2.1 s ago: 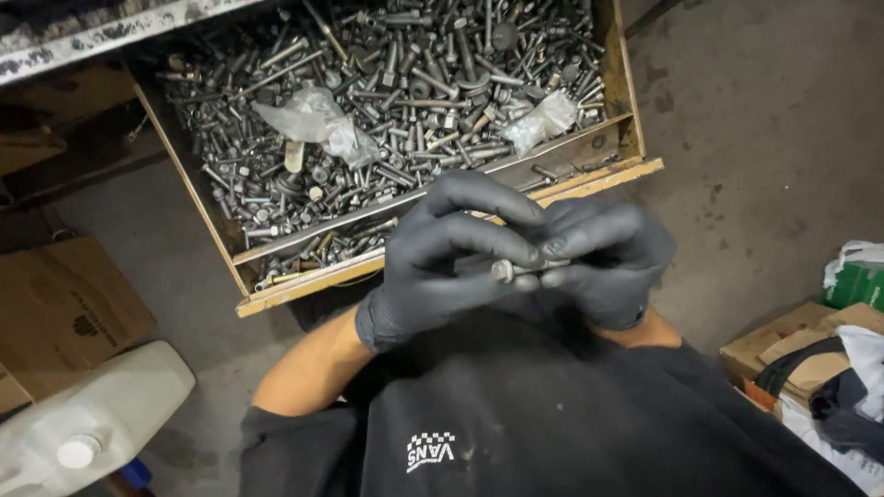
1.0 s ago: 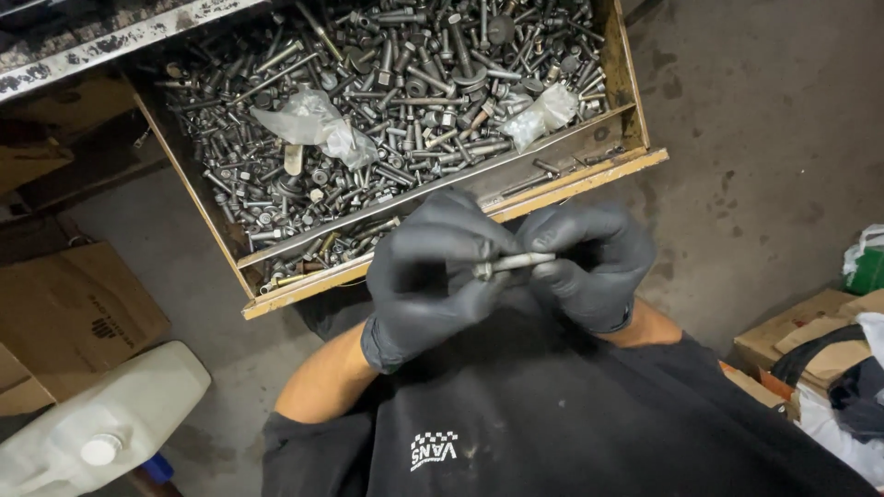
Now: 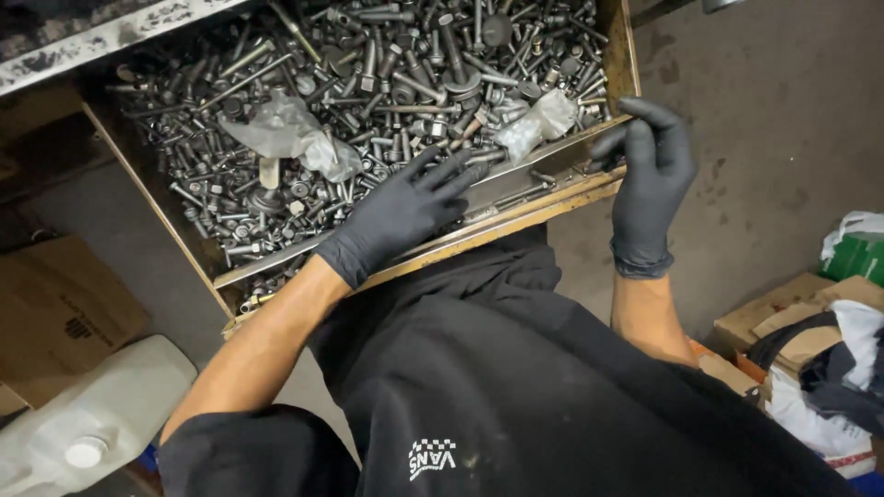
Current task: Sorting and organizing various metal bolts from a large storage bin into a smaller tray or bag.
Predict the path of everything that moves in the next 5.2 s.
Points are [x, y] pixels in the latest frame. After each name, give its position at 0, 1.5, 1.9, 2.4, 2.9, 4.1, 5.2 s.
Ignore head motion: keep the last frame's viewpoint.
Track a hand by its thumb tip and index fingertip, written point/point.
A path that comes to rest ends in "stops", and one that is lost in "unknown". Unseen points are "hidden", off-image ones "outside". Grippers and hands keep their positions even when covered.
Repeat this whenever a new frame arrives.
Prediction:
left hand: [453, 215]/[460, 205] [381, 267]/[372, 254] [377, 263]/[377, 239] [449, 217]/[461, 193] [472, 202]/[494, 178] [620, 126]/[598, 126] [539, 165]/[581, 144]
right hand: [635, 120]/[623, 100] [463, 228]/[463, 223] [514, 166]/[502, 164] [579, 151]/[578, 149] [559, 181]/[542, 171] [614, 141]/[623, 118] [658, 85]/[659, 61]

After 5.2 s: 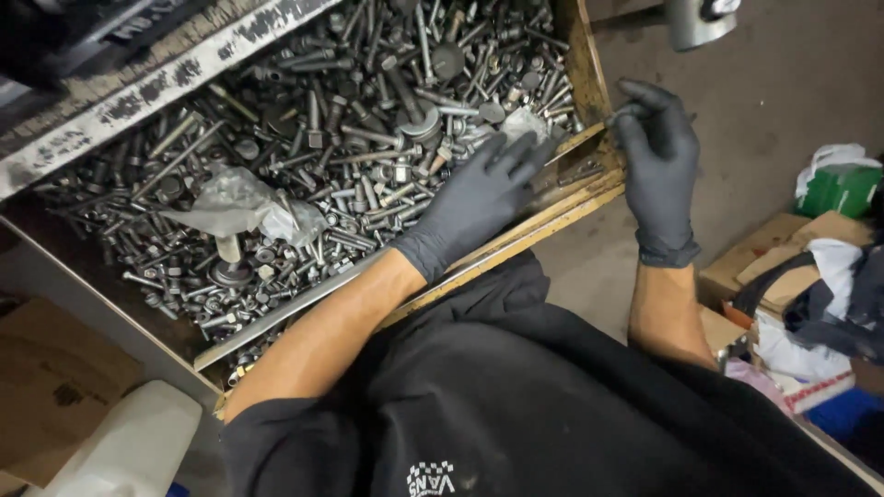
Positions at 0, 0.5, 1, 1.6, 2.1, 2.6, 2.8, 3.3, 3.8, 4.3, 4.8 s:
silver flange bolt: [617, 115] [594, 153] [564, 184] hidden hidden hidden hidden hidden hidden hidden hidden
left hand: [513, 195]/[554, 172] [493, 244]/[483, 245] [458, 217]/[448, 231] [421, 185]/[410, 163] [182, 388]/[177, 371] [191, 384]/[181, 371] [211, 358]/[138, 350] [340, 364]/[308, 351] [339, 349]/[314, 336] [328, 349]/[307, 343] [310, 329]/[293, 324]
right hand: [627, 114]/[626, 88] [596, 156]/[601, 124] [567, 185]/[572, 153] [479, 169]/[478, 134] outside outside outside [441, 263]/[445, 255] [446, 282]/[468, 271] [352, 273]/[357, 258] [339, 288]/[337, 280]

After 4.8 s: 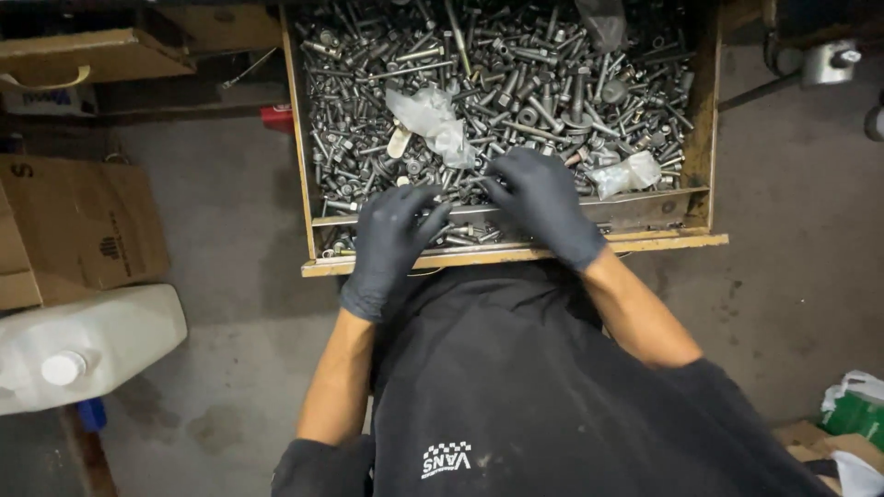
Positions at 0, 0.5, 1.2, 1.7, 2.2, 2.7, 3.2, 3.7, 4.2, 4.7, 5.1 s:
long steel bolt with washer: [463, 186] [519, 235] [424, 106] hidden hidden hidden hidden hidden hidden hidden hidden
short silver flange bolt: hidden hidden hidden hidden hidden [506, 149] [542, 197] [483, 65] hidden hidden hidden
left hand: [451, 206]/[444, 193] [508, 243]/[504, 220] [424, 113]/[417, 112] outside [480, 160]/[487, 153] [507, 156]/[503, 149] [539, 203]/[534, 176] [469, 80]/[457, 90] [472, 156]/[472, 142] [496, 140]/[491, 131] [539, 154]/[534, 128]
right hand: [486, 188]/[489, 181] [528, 228]/[528, 215] [534, 133]/[522, 116] [536, 162]/[525, 144] [526, 170]/[524, 157] [522, 177]/[520, 148] [547, 209]/[565, 184] [596, 166]/[582, 143] [608, 146]/[592, 131] [598, 154]/[585, 136] [542, 204]/[561, 166]

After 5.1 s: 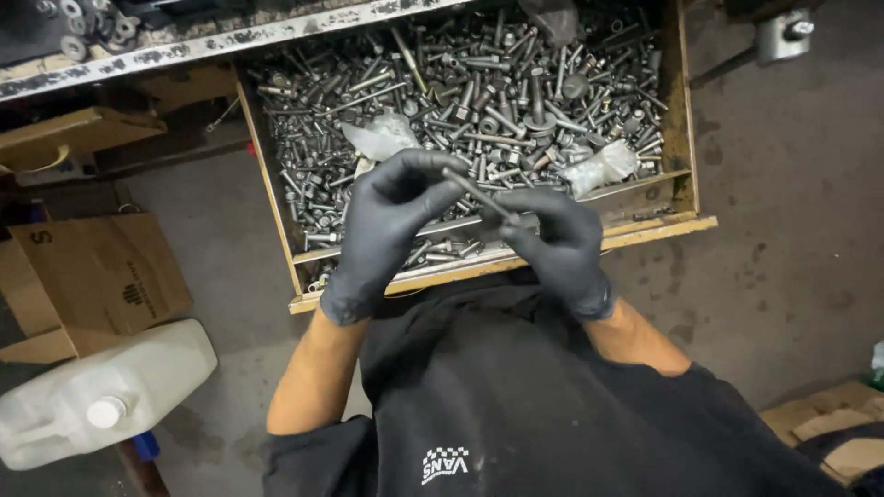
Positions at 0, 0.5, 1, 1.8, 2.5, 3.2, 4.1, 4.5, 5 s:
left hand: [470, 186]/[463, 161] [490, 207]/[480, 188] [442, 198]/[439, 180] [467, 185]/[464, 167] [410, 164]/[437, 129] [440, 189]/[446, 180] unknown
right hand: [490, 229]/[502, 190] [494, 227]/[508, 205] [469, 9]/outside [481, 199]/[484, 166] outside [486, 158]/[483, 140] [547, 147]/[548, 107] [565, 138]/[557, 110] [471, 225]/[482, 192]

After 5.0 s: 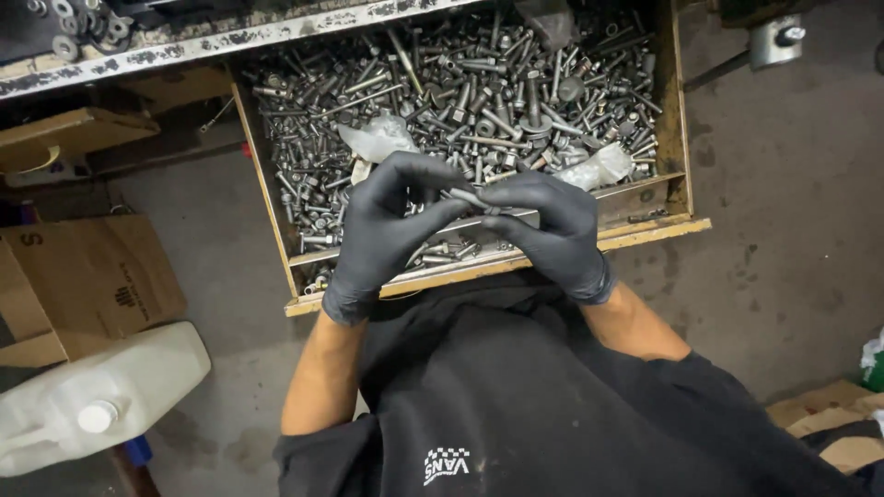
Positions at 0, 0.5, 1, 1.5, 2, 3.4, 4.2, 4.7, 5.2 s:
steel flange bolt: hidden hidden hidden [453, 143] [481, 202] hidden hidden hidden hidden
left hand: [474, 202]/[457, 163] [415, 179]/[408, 144] [422, 170]/[440, 156] [465, 160]/[456, 144] [484, 208]/[491, 219] [334, 13]/[299, 14] [448, 170]/[445, 159] [481, 183]/[475, 154] [416, 177]/[421, 155]
right hand: [472, 222]/[483, 190] outside [543, 111]/[535, 93] [497, 153]/[495, 136] [479, 229]/[494, 189] [502, 195]/[510, 170] [557, 157]/[565, 130] [482, 216]/[494, 187] unknown

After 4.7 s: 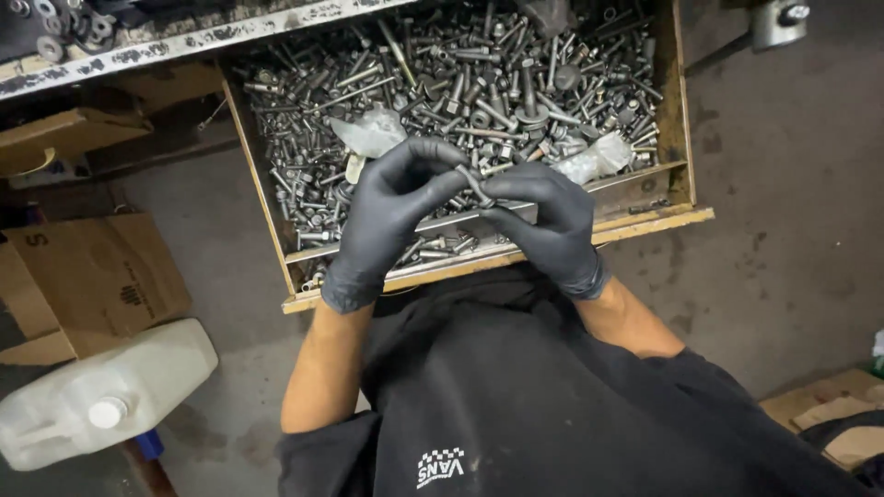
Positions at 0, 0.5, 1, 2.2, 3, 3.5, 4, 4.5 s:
left hand: [470, 177]/[464, 148] [407, 172]/[411, 150] [450, 138]/[439, 128] [416, 153]/[401, 112] [446, 120]/[443, 102] [454, 152]/[442, 137] [410, 156]/[396, 120] [430, 133]/[432, 129]

